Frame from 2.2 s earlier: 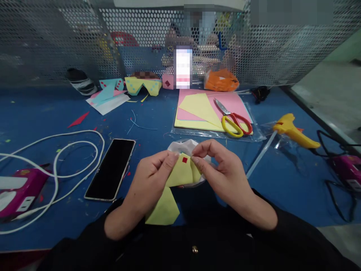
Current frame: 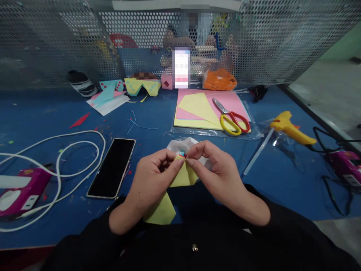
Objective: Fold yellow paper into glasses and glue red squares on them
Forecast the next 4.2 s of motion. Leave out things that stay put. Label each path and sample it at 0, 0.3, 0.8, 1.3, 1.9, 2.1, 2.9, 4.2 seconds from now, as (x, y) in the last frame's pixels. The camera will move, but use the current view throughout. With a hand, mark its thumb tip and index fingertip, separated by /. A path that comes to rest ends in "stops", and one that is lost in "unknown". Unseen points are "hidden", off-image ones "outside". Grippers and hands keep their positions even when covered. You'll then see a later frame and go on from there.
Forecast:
folded yellow paper glasses with red decoration: (172, 184) (176, 178) (166, 170) stops
yellow hot glue gun: (289, 127) (289, 127) (289, 127) (286, 125) (330, 122) (235, 177) (208, 182) (209, 182)
left hand: (186, 160)/(182, 168) (187, 163)/(183, 165) (178, 153)/(172, 156) (175, 155)/(172, 159) (173, 155)/(173, 160) (172, 155)/(172, 159) (171, 152)/(172, 158) (173, 152)/(174, 157)
right hand: (191, 160)/(190, 158) (197, 153)/(195, 150) (290, 129)/(289, 124) (286, 132)/(294, 135) (294, 129)/(286, 128) (222, 177)/(217, 167) (201, 188)/(202, 179) (200, 183)/(205, 181)

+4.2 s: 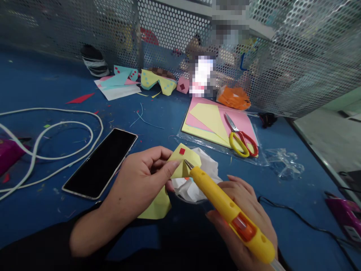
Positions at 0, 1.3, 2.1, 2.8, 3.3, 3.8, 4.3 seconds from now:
yellow hot glue gun: (230, 212) (231, 213) (231, 215) (228, 216) (259, 215) (310, 155) (293, 154)
left hand: (185, 161)/(183, 167) (185, 161)/(184, 167) (183, 160)/(182, 164) (183, 161)/(182, 165) (182, 160)/(180, 163) (184, 157)/(175, 158) (184, 158)/(177, 159)
right hand: (210, 207)/(215, 205) (210, 204)/(217, 208) (211, 207)/(215, 206) (209, 209)/(213, 206) (231, 205)/(229, 203) (297, 159)/(285, 157) (289, 159)/(293, 166)

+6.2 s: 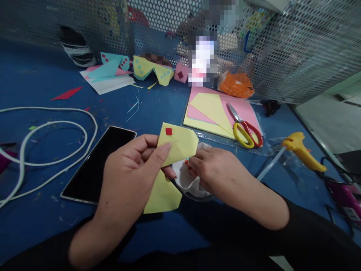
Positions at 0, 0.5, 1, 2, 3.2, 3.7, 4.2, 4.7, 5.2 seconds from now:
folded yellow paper glasses with red decoration: (168, 163) (168, 164) (168, 163) (187, 167) (195, 176) (194, 178) stops
small red paper square: hidden hidden (195, 160) (229, 163) (216, 165) (212, 168) (210, 165) (212, 167) (208, 165)
left hand: (172, 145)/(168, 144) (172, 143)/(168, 145) (173, 142)/(169, 144) (204, 146)/(189, 133) (213, 167)/(208, 167) (211, 170)/(205, 169) (211, 165)/(206, 167) (213, 166)/(208, 169) (210, 160)/(206, 167)
right hand: (198, 169)/(197, 174) (198, 168)/(197, 174) (203, 162)/(198, 164) (232, 163)/(226, 165) (222, 165)/(220, 170) (216, 169)/(213, 172) (222, 165)/(218, 165) (217, 169)/(218, 168) (225, 164)/(224, 165)

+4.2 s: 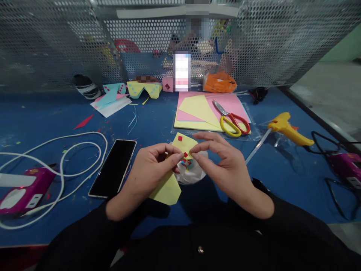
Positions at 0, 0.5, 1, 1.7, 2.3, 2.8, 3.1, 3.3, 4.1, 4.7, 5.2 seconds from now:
folded yellow paper glasses with red decoration: (175, 167) (175, 168) (175, 167) (176, 168) (179, 165) (179, 166) (178, 169) (177, 171) (175, 173) (175, 172) (173, 176)
small red paper square: (186, 155) (186, 156) (184, 155) (187, 156) (189, 155) (196, 149) (195, 151) (193, 153) (189, 156) (188, 157) (185, 160)
left hand: (186, 155)/(184, 157) (187, 155)/(185, 158) (184, 151)/(185, 157) (187, 155)/(186, 159) (190, 156)/(189, 160) (187, 159)/(186, 164) (188, 158)/(177, 151) (190, 157)/(185, 150) (190, 157)/(191, 161) (190, 157)/(188, 161) (193, 165)/(188, 160)
right hand: (196, 154)/(192, 154) (191, 157)/(190, 155) (195, 152)/(193, 152) (191, 158)/(189, 158) (194, 155)/(194, 156) (199, 148)/(200, 151) (198, 150)/(199, 153) (197, 151)/(197, 155) (194, 156)/(196, 159) (198, 152)/(199, 145) (196, 157)/(194, 150)

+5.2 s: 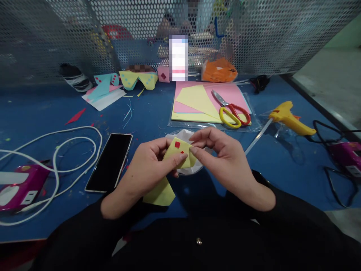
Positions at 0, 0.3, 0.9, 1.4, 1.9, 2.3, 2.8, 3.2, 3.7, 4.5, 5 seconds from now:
left hand: (190, 158)/(185, 152) (185, 159)/(184, 154) (188, 152)/(185, 153) (192, 154)/(186, 155) (190, 155)/(186, 155) (181, 145)/(186, 152) (182, 145)/(183, 159) (182, 146)/(182, 161) (183, 146)/(183, 161) stops
right hand: (194, 149)/(191, 142) (192, 151)/(190, 144) (194, 150)/(192, 143) (193, 151)/(191, 144) (194, 149)/(192, 142) (195, 146)/(195, 140) (189, 149)/(189, 149) stops

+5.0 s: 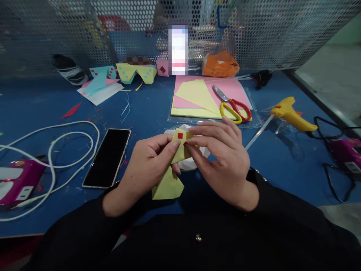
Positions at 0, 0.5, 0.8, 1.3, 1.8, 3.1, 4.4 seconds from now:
folded yellow paper glasses with red decoration: (174, 162) (175, 162) (172, 163) (173, 158) (164, 150) stops
yellow hot glue gun: (290, 114) (290, 114) (290, 114) (290, 114) (290, 114) (236, 161) (223, 166)
small red paper square: (185, 143) (186, 144) (186, 144) (186, 142) (174, 130) stops
left hand: (183, 140)/(185, 155) (183, 141)/(185, 157) (183, 139)/(183, 153) (188, 148)/(186, 149) (179, 137)/(173, 139) (177, 138)/(177, 139) (176, 140)/(176, 140)
right hand: (192, 142)/(188, 145) (190, 143)/(187, 146) (196, 140)/(193, 135) (198, 134)/(197, 125) (295, 109)/(302, 105) (216, 167)/(212, 163) (206, 167)/(208, 164)

